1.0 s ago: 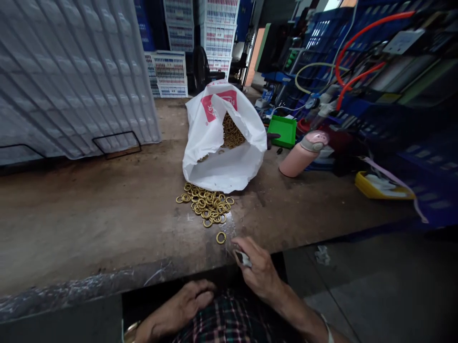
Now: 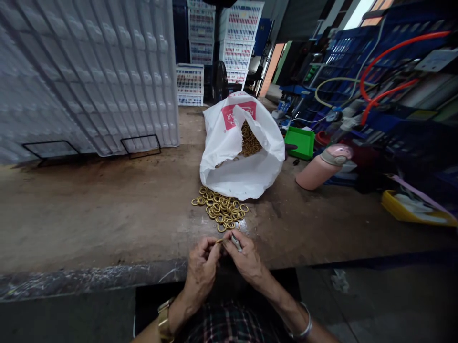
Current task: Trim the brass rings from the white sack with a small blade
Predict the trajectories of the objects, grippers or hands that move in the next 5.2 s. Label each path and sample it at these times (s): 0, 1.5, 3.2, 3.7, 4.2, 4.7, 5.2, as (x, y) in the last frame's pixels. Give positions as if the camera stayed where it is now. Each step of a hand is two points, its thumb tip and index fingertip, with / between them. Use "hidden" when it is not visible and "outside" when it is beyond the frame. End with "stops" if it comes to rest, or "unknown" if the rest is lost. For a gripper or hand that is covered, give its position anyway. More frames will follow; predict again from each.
small blade with white handle: (235, 242) (225, 252) (231, 233) (229, 235) (226, 236) (223, 245) (220, 246)
brass ring: (221, 228) (221, 228) (216, 239) (215, 241) stops
left hand: (220, 242)/(222, 246) (220, 245)/(220, 253) (215, 241)/(215, 245) (216, 241)/(216, 249) (212, 243)/(213, 252) (210, 241)/(211, 249) (212, 245)/(213, 256)
right hand: (223, 239)/(224, 245) (230, 255)/(223, 255) (218, 234)/(221, 240) (216, 236)/(219, 242) (214, 236)/(215, 244) (222, 248)/(214, 247) (224, 251)/(216, 251)

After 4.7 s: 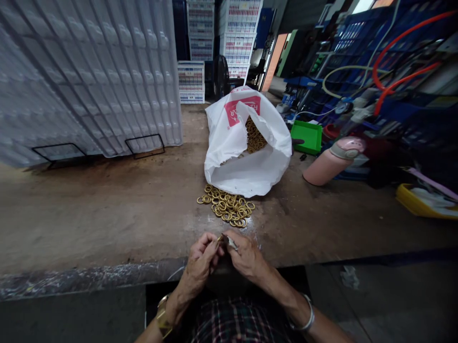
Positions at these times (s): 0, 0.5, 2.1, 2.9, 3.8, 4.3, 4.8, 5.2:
small blade with white handle: (230, 244) (228, 244) (245, 227) (234, 231) (227, 244) (232, 229) (222, 233) (227, 233)
brass ring: hidden hidden (238, 221) (220, 237) (220, 237) (218, 244) hidden hidden
right hand: (230, 246)/(222, 246) (232, 249)/(224, 249) (239, 224)/(235, 222) (223, 230)/(226, 238) (231, 251)/(222, 246) (238, 232)/(229, 227) (232, 238)/(223, 233) (226, 236)/(224, 230)

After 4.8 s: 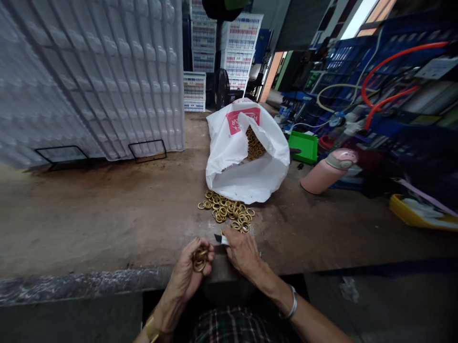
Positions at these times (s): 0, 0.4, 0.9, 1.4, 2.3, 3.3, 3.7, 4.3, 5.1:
small blade with white handle: (223, 239) (228, 239) (225, 245) (229, 238) (227, 244) (223, 215) (224, 212) (227, 232) (225, 232)
handful of brass rings: (200, 259) (192, 256) hidden hidden hidden (204, 266) (203, 262) hidden hidden
left hand: (203, 240)/(206, 244) (197, 235)/(196, 242) (216, 241)/(214, 245) (214, 243)/(214, 249) (214, 242)/(214, 253) (211, 244)/(211, 248) (208, 240)/(210, 248) (212, 233)/(212, 234) (212, 235)/(211, 240)
right hand: (232, 245)/(223, 239) (227, 242)/(224, 236) (225, 250)/(218, 245) (218, 237)/(220, 256) (223, 244)/(219, 248) (228, 218)/(222, 207) (226, 215)/(223, 209) (222, 233)/(217, 233) (214, 231)/(216, 244)

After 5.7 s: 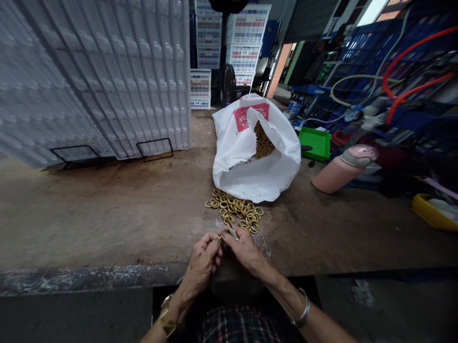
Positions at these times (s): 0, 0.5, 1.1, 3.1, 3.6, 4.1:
small blade with white handle: (233, 232) (228, 243) (227, 233) hidden (231, 229) (224, 241)
right hand: (222, 232)/(222, 240) (229, 244)/(221, 245) (232, 242)/(224, 238) unknown

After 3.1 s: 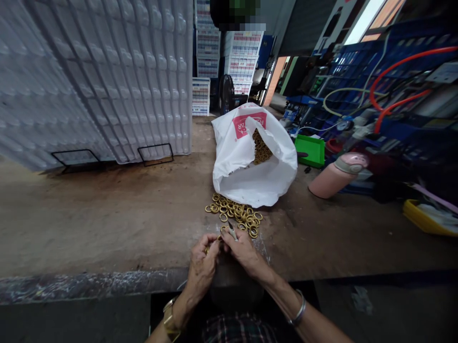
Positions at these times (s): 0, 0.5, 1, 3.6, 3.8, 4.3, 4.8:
small blade with white handle: hidden (232, 234) (224, 246) (242, 221) (241, 224) (243, 226) (230, 239)
left hand: (221, 238)/(223, 243) (222, 239)/(221, 248) (221, 237)/(220, 247) (229, 224)/(229, 229) (235, 227)/(232, 233) (230, 231)/(229, 237) (228, 233)/(226, 242)

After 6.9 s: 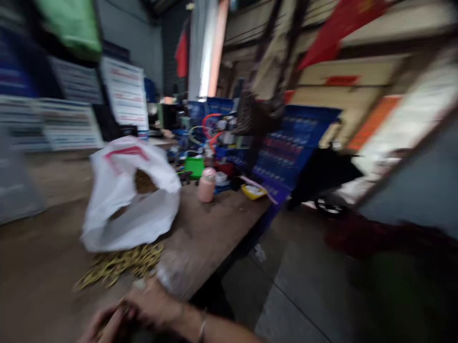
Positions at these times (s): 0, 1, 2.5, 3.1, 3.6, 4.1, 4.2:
small blade with white handle: (140, 285) (135, 297) (148, 288) (155, 272) (159, 270) (162, 271) (155, 278)
brass ring: hidden (116, 327) outside hidden hidden hidden hidden
brass ring: hidden hidden hidden hidden (151, 278) (151, 281) (142, 293)
left hand: (140, 295)/(137, 298) (110, 325)/(113, 335) outside outside unknown
right hand: (125, 296)/(130, 308) (118, 312)/(122, 318) (151, 291)/(143, 291) (156, 275)/(152, 266) (158, 272)/(153, 270) (150, 276)/(149, 281) (143, 286)/(142, 292)

